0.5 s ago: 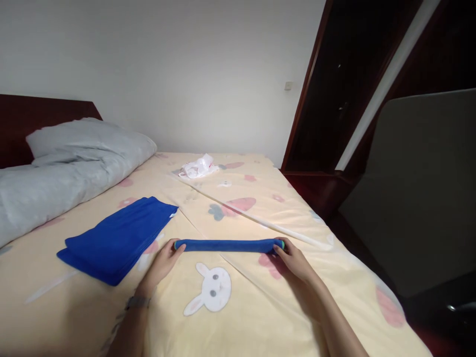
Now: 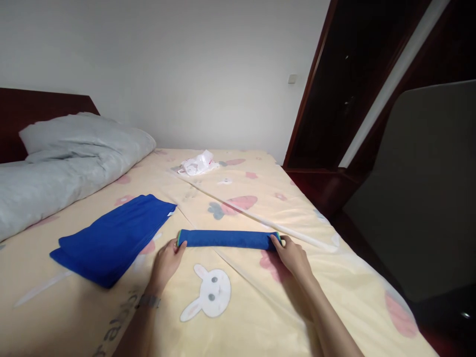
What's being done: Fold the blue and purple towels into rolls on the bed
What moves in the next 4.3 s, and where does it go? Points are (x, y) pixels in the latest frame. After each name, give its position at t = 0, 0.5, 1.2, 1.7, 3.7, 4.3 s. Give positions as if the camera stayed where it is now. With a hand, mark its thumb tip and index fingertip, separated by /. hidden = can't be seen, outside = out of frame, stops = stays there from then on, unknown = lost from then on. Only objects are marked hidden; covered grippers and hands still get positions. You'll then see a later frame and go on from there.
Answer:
blue towel with green trim: (229, 239) (227, 238) (278, 194) (283, 218) stops
royal blue towel: (119, 237) (119, 237) (119, 237) (119, 237) (225, 331) outside
left hand: (185, 242)/(182, 245) (184, 238)/(179, 244) (213, 192)/(204, 189) (231, 229)/(231, 222) (228, 305)/(235, 291) outside/(234, 337)
right hand: (272, 236)/(277, 241) (273, 236)/(277, 231) (355, 190)/(354, 188) (342, 240)/(339, 240) (245, 294)/(244, 294) outside

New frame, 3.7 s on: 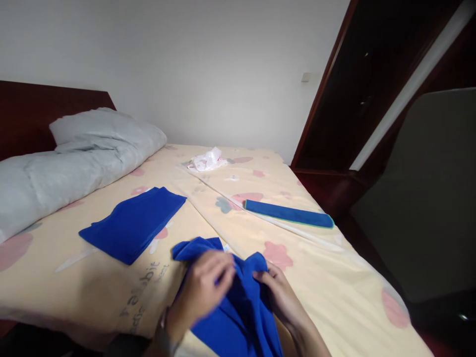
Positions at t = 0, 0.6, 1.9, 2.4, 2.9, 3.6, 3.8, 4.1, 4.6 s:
royal blue towel: (232, 302) (232, 344) hidden hidden (209, 123) (210, 264) (210, 276) (212, 262) (215, 259)
left hand: (235, 283)/(242, 271) (239, 342)/(241, 304) unknown
right hand: (251, 274)/(249, 275) (257, 327)/(242, 316) unknown

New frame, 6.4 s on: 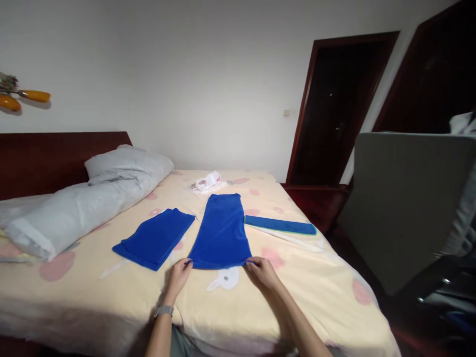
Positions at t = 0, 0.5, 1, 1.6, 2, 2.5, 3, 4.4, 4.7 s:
royal blue towel: (222, 232) (226, 246) (226, 243) (225, 249) (226, 249) (225, 250) (223, 249) (224, 248) (224, 244)
left hand: (195, 261)/(195, 262) (192, 288)/(189, 296) (195, 281)/(193, 286) (192, 289)/(189, 296) (192, 288)/(187, 296) (190, 289)/(186, 292) (222, 313)/(226, 289) (189, 298)/(199, 289) (195, 274)/(195, 280)
right hand: (246, 260)/(245, 265) (262, 287)/(258, 293) (257, 275)/(258, 283) (258, 284)/(261, 291) (261, 284)/(265, 295) (264, 286)/(271, 295) (226, 303)/(226, 284) (257, 283)/(252, 284) (257, 270)/(256, 272)

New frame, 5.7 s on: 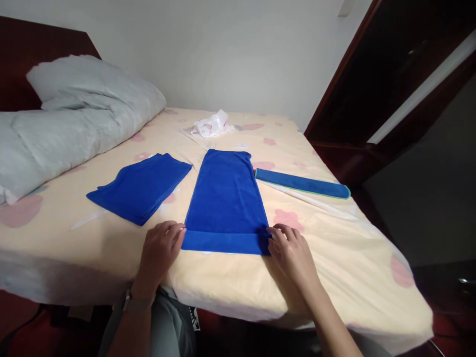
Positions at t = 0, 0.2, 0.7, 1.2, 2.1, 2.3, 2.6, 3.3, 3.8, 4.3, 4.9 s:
left hand: (189, 234)/(190, 228) (223, 262)/(230, 240) (193, 251)/(202, 233) (183, 235)/(186, 229) (184, 231)/(186, 230) (184, 235)/(186, 235) (223, 259)/(228, 236) (180, 245)/(195, 231) (189, 222)/(187, 218) (186, 225)/(185, 218) (222, 257)/(224, 232)
right hand: (270, 239)/(264, 230) (242, 256)/(237, 236) (266, 253)/(256, 231) (271, 238)/(264, 233) (272, 236)/(266, 235) (275, 243)/(269, 240) (235, 257)/(234, 233) (269, 250)/(256, 229) (269, 222)/(265, 222) (270, 229)/(268, 216) (235, 248)/(239, 225)

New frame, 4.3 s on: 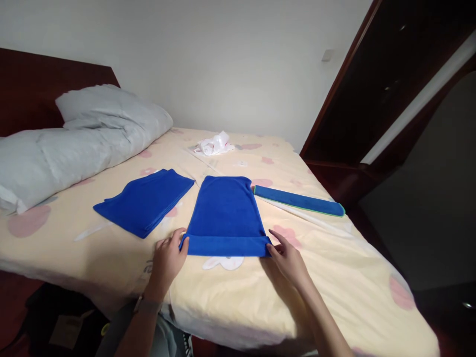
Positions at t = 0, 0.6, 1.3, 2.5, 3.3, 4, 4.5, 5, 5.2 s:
royal blue towel: (225, 216) (225, 218) (224, 219) (226, 227) (225, 231) (225, 232) (225, 229) (226, 222) (224, 221)
left hand: (188, 238)/(187, 231) (222, 272)/(225, 246) (182, 253)/(192, 241) (180, 249)/(175, 257) (185, 251)/(178, 254) (217, 279)/(222, 251) (177, 261)/(190, 248) (188, 241)/(186, 232) (189, 238)/(184, 227)
right hand: (269, 244)/(267, 232) (235, 263)/(239, 240) (269, 255)/(260, 241) (271, 249)/(269, 248) (268, 253)/(271, 254) (239, 278)/(240, 249) (265, 262)/(260, 246) (267, 247)/(268, 235) (267, 239)/(269, 231)

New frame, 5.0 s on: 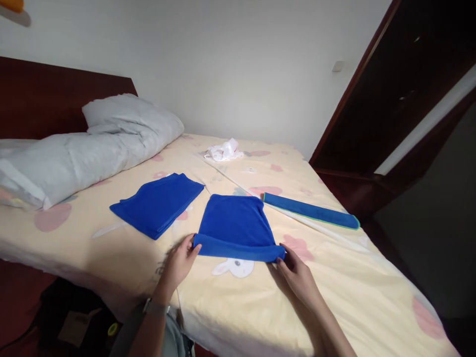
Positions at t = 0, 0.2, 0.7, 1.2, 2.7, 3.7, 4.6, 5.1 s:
royal blue towel: (237, 228) (235, 226) (235, 239) (236, 236) (236, 223) (236, 245) (237, 231) (237, 214)
left hand: (199, 244)/(197, 236) (201, 242)/(196, 230) (197, 252)/(196, 247) (233, 277)/(237, 251) (205, 230)/(198, 239) (185, 265)/(201, 248) (200, 242)/(210, 227) (211, 212)/(205, 220)
right hand: (278, 256)/(279, 243) (278, 248)/(280, 240) (280, 263)/(276, 260) (250, 281)/(250, 252) (271, 230)/(271, 235) (282, 276)/(273, 259) (271, 247)/(265, 230) (265, 213)/(266, 219)

